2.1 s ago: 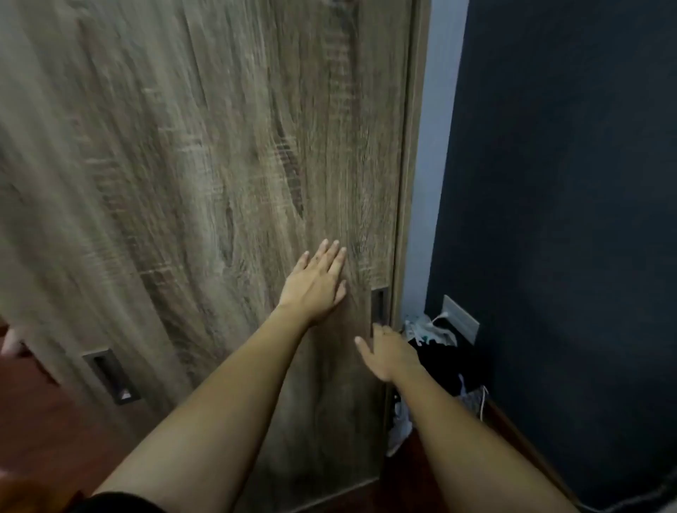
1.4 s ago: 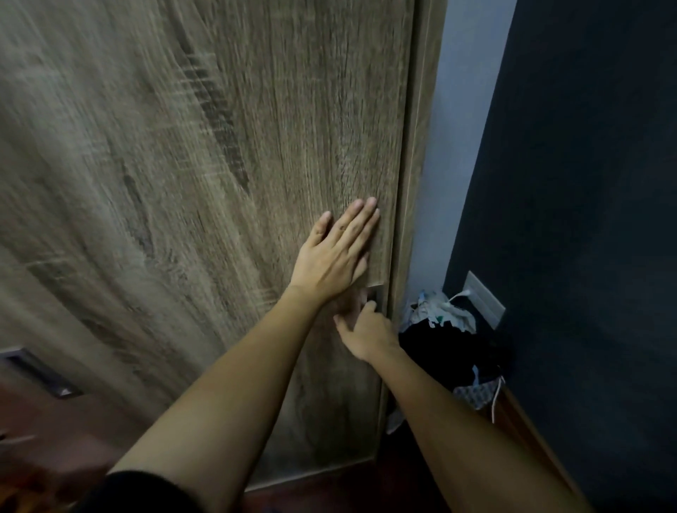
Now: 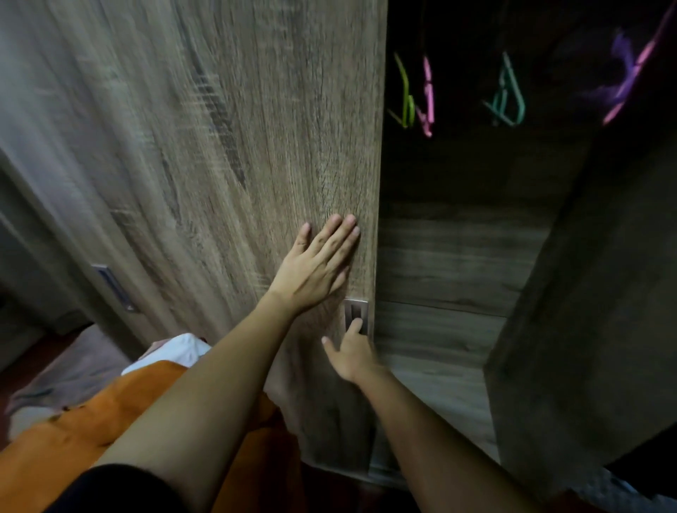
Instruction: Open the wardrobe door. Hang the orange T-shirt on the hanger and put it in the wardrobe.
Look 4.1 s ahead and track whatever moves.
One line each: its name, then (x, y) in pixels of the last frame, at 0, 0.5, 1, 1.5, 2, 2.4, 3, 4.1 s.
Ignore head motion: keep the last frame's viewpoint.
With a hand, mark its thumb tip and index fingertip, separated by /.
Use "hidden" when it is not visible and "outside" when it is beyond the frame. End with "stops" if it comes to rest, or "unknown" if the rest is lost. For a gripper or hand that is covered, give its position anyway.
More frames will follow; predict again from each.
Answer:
wooden sliding wardrobe door: (222, 212) (177, 214) (180, 217) (134, 116) stops
orange T-shirt: (137, 434) (137, 434) (137, 434) (137, 434) outside outside (436, 323) (471, 386)
left hand: (343, 263)/(351, 224) (287, 258)/(290, 217) (272, 264)/(280, 220) (86, 405)/(58, 369) (65, 447)/(16, 421) (109, 290)/(102, 265) (278, 136)/(268, 190) (411, 146)/(405, 123)
right hand: (322, 335)/(352, 319) (280, 338)/(309, 309) (282, 355)/(300, 338) (143, 399)/(169, 374) (128, 351)/(134, 346) (97, 169)/(83, 201) (503, 56)/(504, 17) (617, 175)/(567, 142)

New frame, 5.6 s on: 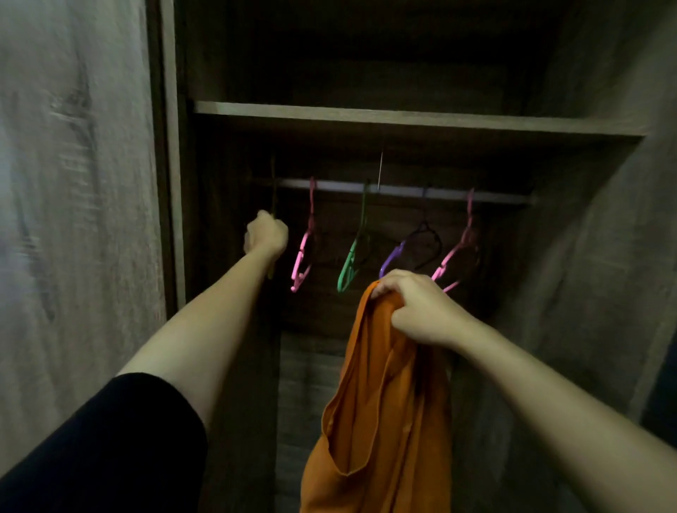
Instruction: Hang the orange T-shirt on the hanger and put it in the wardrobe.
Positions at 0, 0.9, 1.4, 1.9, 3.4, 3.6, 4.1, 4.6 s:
orange T-shirt: (386, 413) (327, 489) (309, 498) outside outside outside outside outside
lime green hanger: (272, 227) (161, 407) (235, 405) (248, 382) (283, 369) (234, 336) (239, 337) (269, 336)
left hand: (269, 222)/(263, 220) (32, 470)/(6, 489) (154, 453)/(154, 459) (261, 488)/(256, 447) (225, 390)/(196, 399) (171, 356)/(151, 367) (170, 368)/(163, 372) (175, 367)/(175, 364)
right hand: (397, 313)/(365, 294) (336, 361)/(332, 332) (248, 369)/(245, 341) (264, 338)/(285, 333) (334, 352)/(343, 321) (390, 358)/(388, 349) (375, 343)/(365, 341) (369, 332)/(367, 349)

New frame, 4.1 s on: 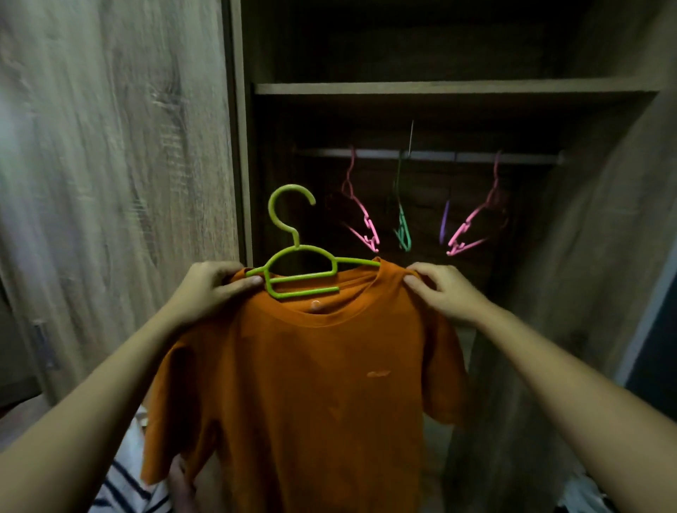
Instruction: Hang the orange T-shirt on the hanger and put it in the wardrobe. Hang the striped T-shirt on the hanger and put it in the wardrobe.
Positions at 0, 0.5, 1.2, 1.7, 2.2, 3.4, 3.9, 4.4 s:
orange T-shirt: (317, 391) (323, 400) (329, 399) (331, 397) (207, 418) (313, 252) (315, 264) (261, 239)
lime green hanger: (300, 268) (322, 267) (342, 267) (343, 266) (291, 248) (317, 161) (315, 165) hidden
left hand: (259, 282)/(248, 292) (263, 280)/(256, 286) (250, 272)/(258, 270) (249, 283)/(239, 295) (216, 277)/(194, 287) (327, 206)/(333, 188) (326, 217)/(306, 193) (206, 322)/(204, 296)
right hand: (403, 277)/(395, 276) (398, 268)/(397, 281) (410, 268)/(399, 273) (403, 261)/(401, 285) (268, 244)/(272, 249) (315, 175)/(311, 179) (313, 173)/(314, 173) (229, 252)/(224, 255)

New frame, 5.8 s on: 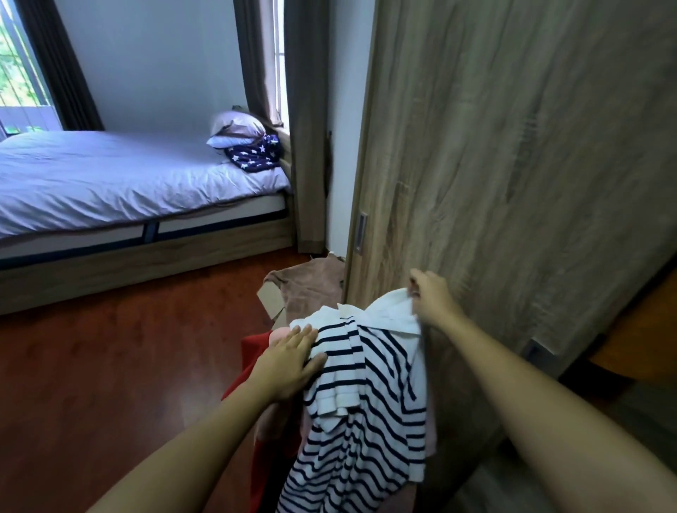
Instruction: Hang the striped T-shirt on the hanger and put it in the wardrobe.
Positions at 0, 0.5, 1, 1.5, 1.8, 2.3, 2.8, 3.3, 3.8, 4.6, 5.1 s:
striped T-shirt: (360, 407) (410, 470) outside hidden hidden hidden hidden hidden hidden outside outside
left hand: (327, 352)/(316, 333) (470, 272)/(449, 259) (490, 270)/(509, 257) (657, 246)/(660, 208) (646, 253)/(675, 247) outside outside outside outside (644, 277)/(610, 278) (612, 314)/(579, 292)
right hand: (421, 298)/(410, 294) (516, 225)/(482, 222) outside outside outside outside outside outside outside outside outside

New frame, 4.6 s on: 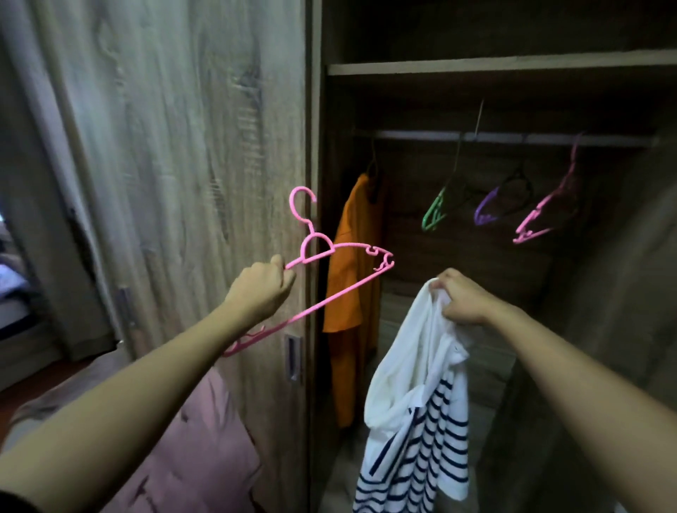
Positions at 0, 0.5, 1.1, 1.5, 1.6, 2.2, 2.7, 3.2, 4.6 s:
striped T-shirt: (418, 407) (410, 399) (406, 399) (447, 418) (453, 411) (432, 436) (392, 430) (384, 431) (394, 398)
pink hanger: (315, 273) (302, 288) (374, 291) (392, 301) (385, 294) (424, 332) (418, 313) (397, 313) (406, 266)
left hand: (287, 268)/(277, 274) (249, 296)/(247, 290) (326, 313)/(322, 313) (371, 379)/(372, 356) (389, 418)/(391, 397) (323, 373)/(328, 365) (335, 338)/(322, 315) (330, 321)/(319, 323) (312, 287)/(316, 283)
right hand: (445, 299)/(434, 291) (452, 297)/(440, 280) (392, 277)/(392, 265) (403, 259)/(418, 278) (401, 252)/(413, 271) (436, 300)/(450, 302) (432, 285)/(450, 313) (431, 292)/(443, 296) (534, 259)/(547, 288)

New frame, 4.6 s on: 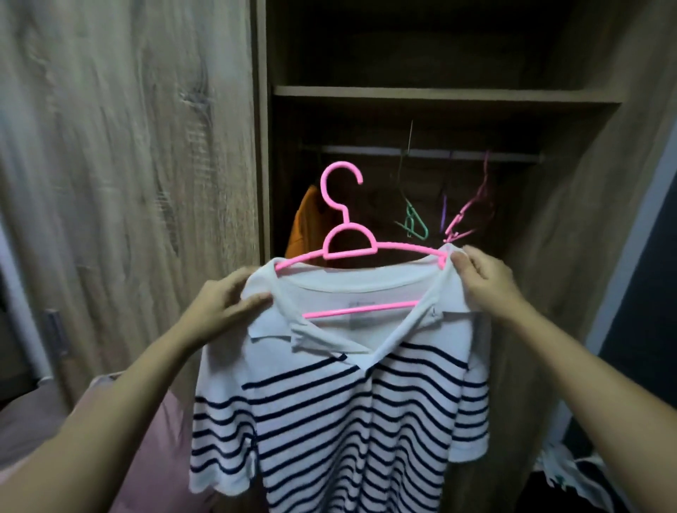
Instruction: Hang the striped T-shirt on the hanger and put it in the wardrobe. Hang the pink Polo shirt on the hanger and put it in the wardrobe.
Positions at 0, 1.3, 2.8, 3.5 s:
striped T-shirt: (349, 386) (331, 370) (351, 283) (350, 273)
pink hanger: (351, 264) (347, 247) (361, 177) (353, 179)
left hand: (267, 290)/(271, 286) (286, 253)/(261, 272) (365, 215)/(348, 193) (174, 355)/(154, 340)
right hand: (453, 253)/(465, 276) (355, 252)/(357, 247) (351, 187)/(349, 184) (231, 285)/(218, 282)

